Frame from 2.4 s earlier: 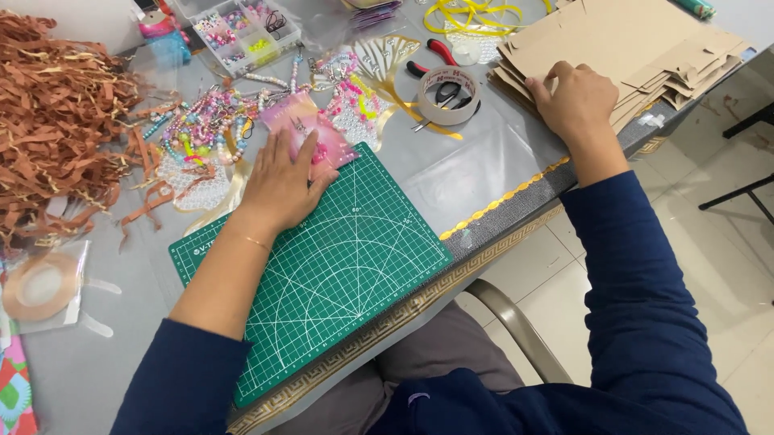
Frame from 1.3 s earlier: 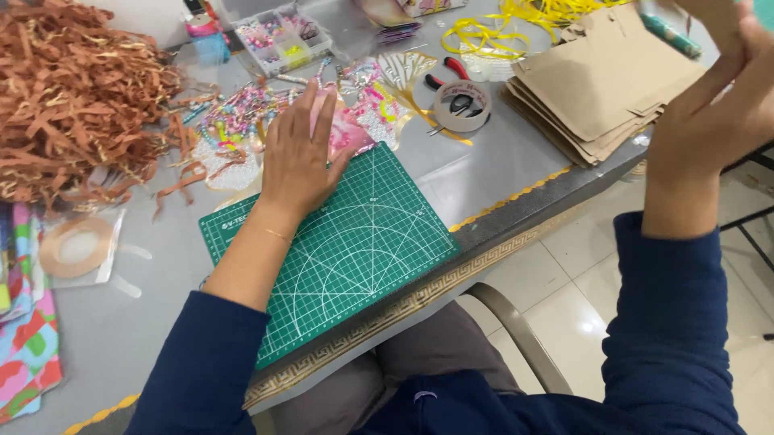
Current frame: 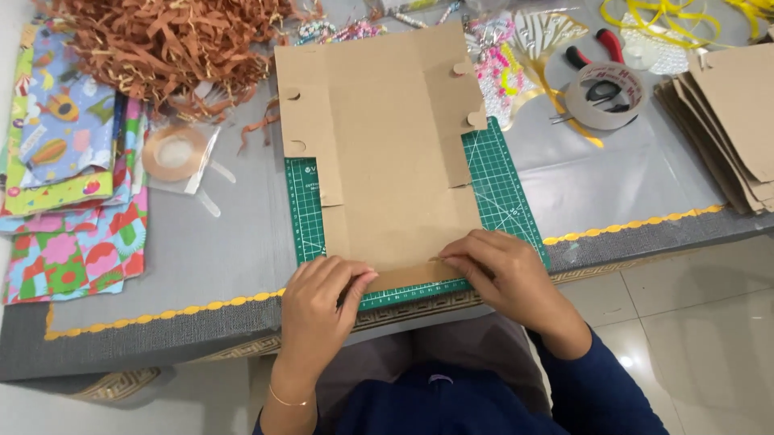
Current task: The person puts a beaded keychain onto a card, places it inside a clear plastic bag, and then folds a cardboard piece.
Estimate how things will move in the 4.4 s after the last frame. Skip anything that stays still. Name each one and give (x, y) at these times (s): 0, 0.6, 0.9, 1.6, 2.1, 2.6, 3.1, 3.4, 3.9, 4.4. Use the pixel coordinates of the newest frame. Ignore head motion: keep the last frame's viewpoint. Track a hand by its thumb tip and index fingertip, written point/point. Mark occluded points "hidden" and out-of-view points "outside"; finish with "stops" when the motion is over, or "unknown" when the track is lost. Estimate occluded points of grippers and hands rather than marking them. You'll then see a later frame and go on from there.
brown die-cut cardboard box sheet: (387, 151) (384, 153) (388, 152) (384, 155) (388, 158) (387, 161) (373, 182) (375, 224) (362, 226) (372, 212)
left hand: (374, 275)/(369, 278) (371, 273)/(374, 270) (359, 274)/(367, 246) (359, 274)/(370, 248) (338, 272)/(355, 241) (368, 279)/(376, 269) (373, 312)/(397, 290) (377, 353)/(395, 344) (362, 337)/(363, 314) (349, 285)/(302, 238)
right hand: (450, 258)/(444, 257) (453, 275)/(414, 260) (363, 317)/(367, 266) (437, 294)/(442, 250) (341, 316)/(343, 271) (402, 305)/(405, 256) (440, 300)/(429, 281) (475, 329)/(471, 326) (476, 286)/(492, 261) (431, 219)/(434, 197)

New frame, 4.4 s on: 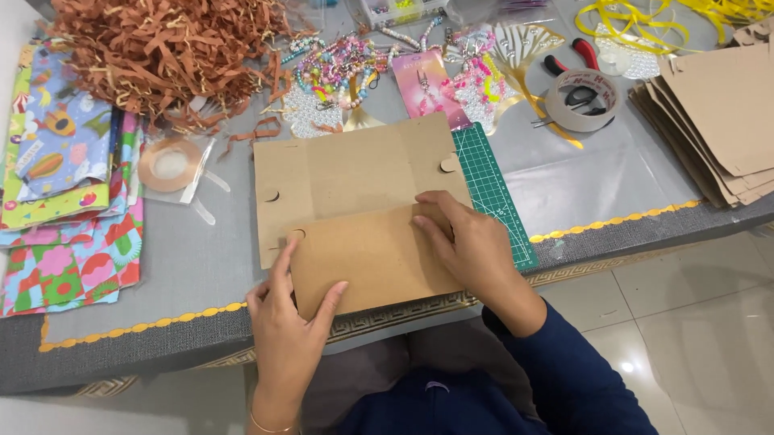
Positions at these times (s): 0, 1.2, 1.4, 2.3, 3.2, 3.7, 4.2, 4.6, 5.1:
brown die-cut cardboard box sheet: (363, 215) (366, 214) (364, 215) (363, 219) (372, 215) (349, 227) (373, 217) (376, 230) (375, 237)
left hand: (343, 286)/(296, 242) (327, 285)/(316, 248) (325, 286)/(316, 248) (333, 296)/(319, 251) (296, 289)/(253, 249) (301, 279)/(231, 239) (316, 246)/(304, 209) (353, 260)/(325, 211) (356, 263)/(335, 215)
right hand: (421, 220)/(423, 199) (337, 290)/(332, 236) (380, 277)/(382, 222) (358, 322)/(338, 284) (407, 258)/(405, 226) (413, 270)/(409, 244) (457, 233)/(480, 178) (458, 262)/(441, 211) (398, 265)/(384, 211)

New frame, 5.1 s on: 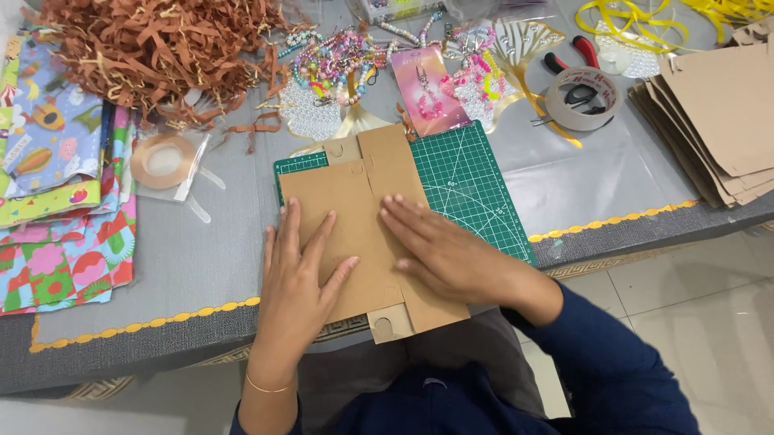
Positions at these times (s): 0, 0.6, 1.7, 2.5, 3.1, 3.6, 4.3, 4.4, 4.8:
brown die-cut cardboard box sheet: (373, 236) (375, 237) (375, 236) (373, 237) (374, 231) (380, 240) (367, 276) (382, 276) (366, 252)
left hand: (353, 262)/(332, 213) (357, 265)/(334, 220) (357, 263)/(333, 220) (395, 316)/(372, 241) (369, 298)/(367, 263) (314, 291)/(316, 256) (250, 263)/(250, 254) (269, 261)/(262, 245) (287, 259)/(295, 229)
right hand: (396, 264)/(382, 209) (396, 255)/(397, 193) (386, 219)/(383, 167) (414, 350)/(384, 266) (422, 329)/(398, 267) (440, 320)/(407, 284) (446, 297)/(419, 295) (447, 295)/(437, 295) (353, 260)/(359, 206)

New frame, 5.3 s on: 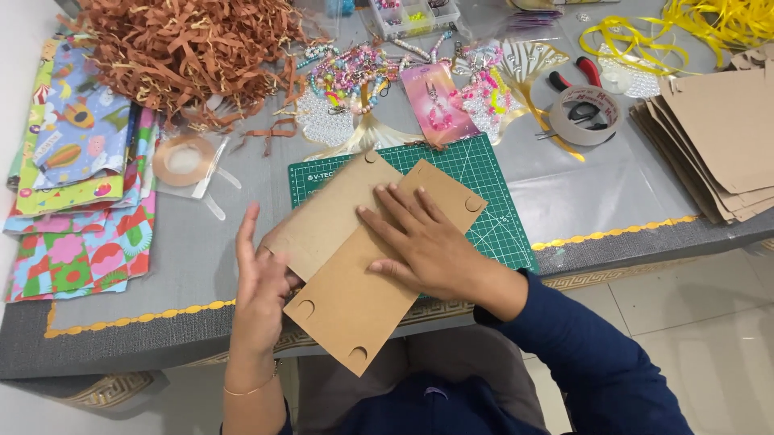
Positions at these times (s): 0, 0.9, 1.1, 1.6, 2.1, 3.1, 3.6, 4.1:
brown die-cut cardboard box sheet: (369, 254) (372, 254) (379, 250) (400, 239) (406, 255) (345, 207) (348, 210) (355, 205)
left hand: (281, 252)/(253, 204) (297, 266)/(294, 219) (296, 266)/(291, 217) (281, 250)/(286, 237) (316, 252)/(277, 211) (247, 264)/(190, 237) (341, 277)/(311, 240) (410, 291)/(429, 265)
right hand: (371, 266)/(359, 207) (355, 296)/(346, 233) (338, 335)/(317, 270) (360, 339)/(341, 296) (429, 335)/(435, 349) (456, 271)/(431, 266) (480, 273)/(467, 253) (506, 291)/(458, 267)

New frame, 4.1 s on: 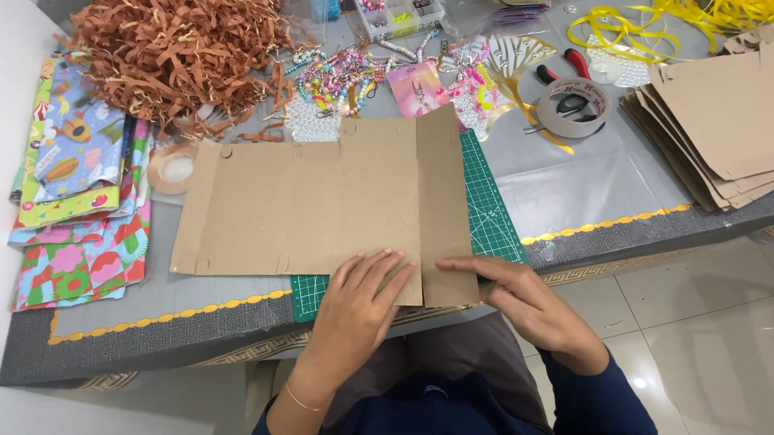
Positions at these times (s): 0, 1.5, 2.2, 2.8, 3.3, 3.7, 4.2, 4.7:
brown die-cut cardboard box sheet: (336, 208) (330, 203) (326, 203) (319, 204) (319, 204) (323, 202) stops
left hand: (395, 292)/(412, 265) (387, 263)/(380, 256) (415, 258)/(415, 262) (414, 272)/(418, 272) (414, 272)/(415, 273) (406, 268)/(407, 274) (402, 265)/(408, 264) (401, 268)/(402, 260)
right hand: (487, 289)/(440, 266) (450, 249)/(457, 246) (431, 243)/(396, 230) (415, 254)/(407, 255) (415, 257)/(405, 259) (416, 262)/(406, 265) (409, 282)/(404, 260) (411, 269)/(408, 260)

